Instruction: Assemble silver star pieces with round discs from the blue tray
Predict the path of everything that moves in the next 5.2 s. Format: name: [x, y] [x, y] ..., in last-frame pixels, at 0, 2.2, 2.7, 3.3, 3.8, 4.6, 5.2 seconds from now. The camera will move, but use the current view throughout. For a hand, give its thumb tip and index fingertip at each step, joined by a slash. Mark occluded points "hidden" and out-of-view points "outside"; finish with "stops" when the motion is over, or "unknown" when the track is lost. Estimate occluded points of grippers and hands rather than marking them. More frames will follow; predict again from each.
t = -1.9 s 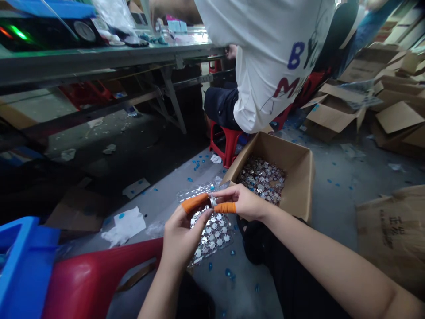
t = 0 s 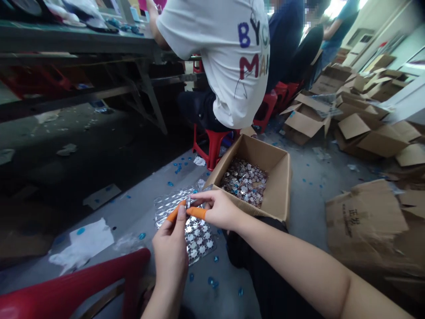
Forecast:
silver star piece: [188, 204] [242, 162] [167, 196] outside [113, 267] [120, 238] [125, 235]
left hand: [182, 208]/[183, 205] [162, 217]/[160, 207] outside unknown
right hand: [186, 216]/[186, 197] [242, 171]/[243, 165] [162, 232]/[168, 200] outside/[90, 307] [130, 267]/[125, 252] [123, 245]/[121, 227] [125, 238]/[126, 231]

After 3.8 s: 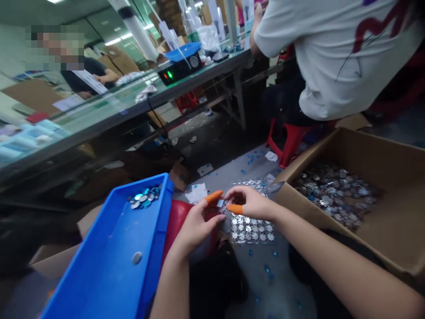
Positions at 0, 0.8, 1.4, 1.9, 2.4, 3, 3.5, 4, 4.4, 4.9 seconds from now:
silver star piece: [222, 205] [226, 191] [229, 191] [228, 192] [229, 187] [227, 191] [230, 195] [227, 194] [232, 180] [227, 188]
round silver disc: [137, 257] [137, 257] [137, 257] [137, 257] [137, 257] [137, 257] [137, 257] [137, 257] [153, 236] [171, 212]
left hand: [227, 214]/[224, 191] [223, 195]/[221, 187] [230, 196]/[224, 188] [225, 196]/[222, 189] [224, 195]/[219, 184] [228, 197]/[220, 187] [231, 200]/[225, 193] [211, 197]/[212, 187] [152, 227]/[153, 218] [144, 259]/[146, 248]
right hand: [229, 210]/[226, 200] [229, 195]/[226, 185] [231, 191]/[228, 188] [231, 189]/[228, 189] [232, 188]/[227, 183] [229, 196]/[226, 186] [232, 197]/[227, 190] [234, 192]/[228, 186] [237, 183]/[235, 177] [231, 191]/[228, 182]

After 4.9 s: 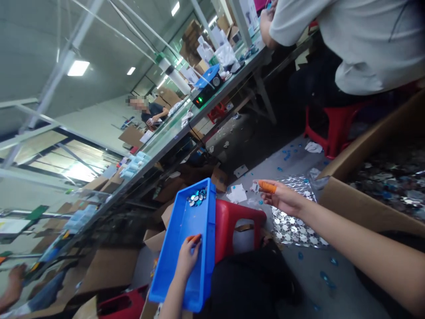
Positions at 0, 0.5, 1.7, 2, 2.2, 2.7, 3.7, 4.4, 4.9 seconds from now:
silver star piece: [255, 187] [252, 187] [252, 188] [251, 189] [253, 187] [254, 189] [258, 195] stops
round silver disc: [213, 206] [223, 190] [249, 186] [246, 188] [249, 187] [253, 188] [256, 194] stops
left hand: [201, 242]/[201, 235] [222, 197]/[213, 185] [252, 195]/[244, 181] [247, 194]/[240, 181] [251, 194]/[244, 182] [254, 198]/[252, 189] [261, 205]/[252, 187] [261, 203]/[255, 189] [261, 204]/[256, 192]
right hand: [259, 189]/[256, 182] [256, 187]/[251, 182] [254, 191]/[250, 183] [255, 188]/[251, 182] [256, 186]/[252, 181] [256, 188]/[251, 184] [255, 188]/[255, 194] [255, 185]/[256, 193] [256, 187]/[259, 194]

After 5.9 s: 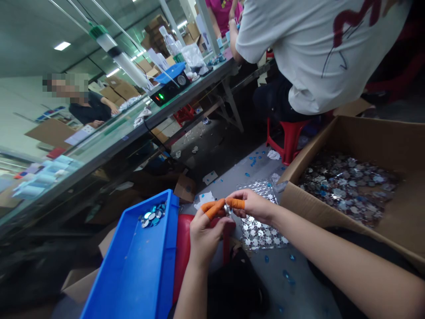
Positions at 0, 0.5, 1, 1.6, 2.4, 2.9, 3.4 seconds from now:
left hand: [229, 216]/[223, 201] [231, 214]/[224, 202] [231, 214]/[221, 200] [236, 218]/[231, 203] [228, 214]/[222, 199] [225, 212]/[223, 204] [230, 218]/[229, 214]
right hand: [226, 201]/[224, 205] [228, 210]/[227, 199] [229, 210]/[229, 206] [239, 204]/[235, 204] [230, 204]/[227, 199] [231, 207]/[228, 203] [233, 213]/[230, 212]

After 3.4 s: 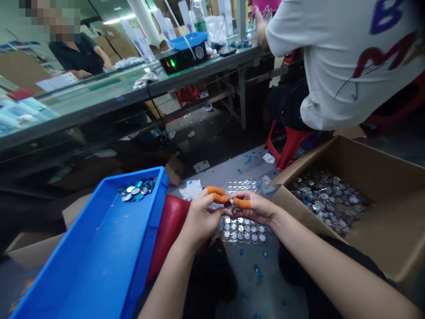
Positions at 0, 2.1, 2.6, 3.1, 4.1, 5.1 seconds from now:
round disc with blue film: hidden hidden hidden [151, 167] [230, 168] [229, 168]
left hand: [228, 208]/[228, 204] [233, 221]/[233, 209] unknown
right hand: [233, 203]/[227, 202] [165, 166]/[172, 163] [145, 201]/[147, 201] [149, 176]/[154, 173] [232, 174]/[229, 174] [233, 174]/[228, 171]

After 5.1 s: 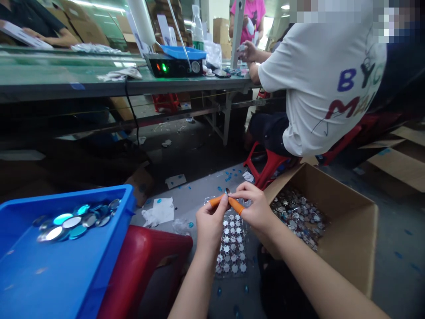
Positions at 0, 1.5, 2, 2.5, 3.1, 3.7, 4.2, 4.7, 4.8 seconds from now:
round disc with blue film: [227, 192] [226, 197] [226, 192] [228, 192] [227, 193] [231, 192] [237, 194] [243, 188] [250, 189]
blue protective film: hidden hidden hidden hidden hidden [224, 191] [218, 206] [240, 206] [247, 206]
left hand: [228, 197]/[227, 196] [224, 202]/[224, 206] [224, 202]/[223, 204] [226, 200]/[225, 200] [225, 201]/[224, 200] [225, 196]/[220, 195] [221, 207]/[217, 210] [275, 246]/[267, 245] [255, 217]/[246, 209]
right hand: [232, 200]/[227, 197] [228, 204]/[224, 205] [228, 202]/[225, 200] [230, 203]/[230, 200] [230, 203]/[231, 202] [238, 194]/[236, 195] [243, 194]/[242, 196] [245, 189]/[245, 188] [246, 194]/[248, 193]

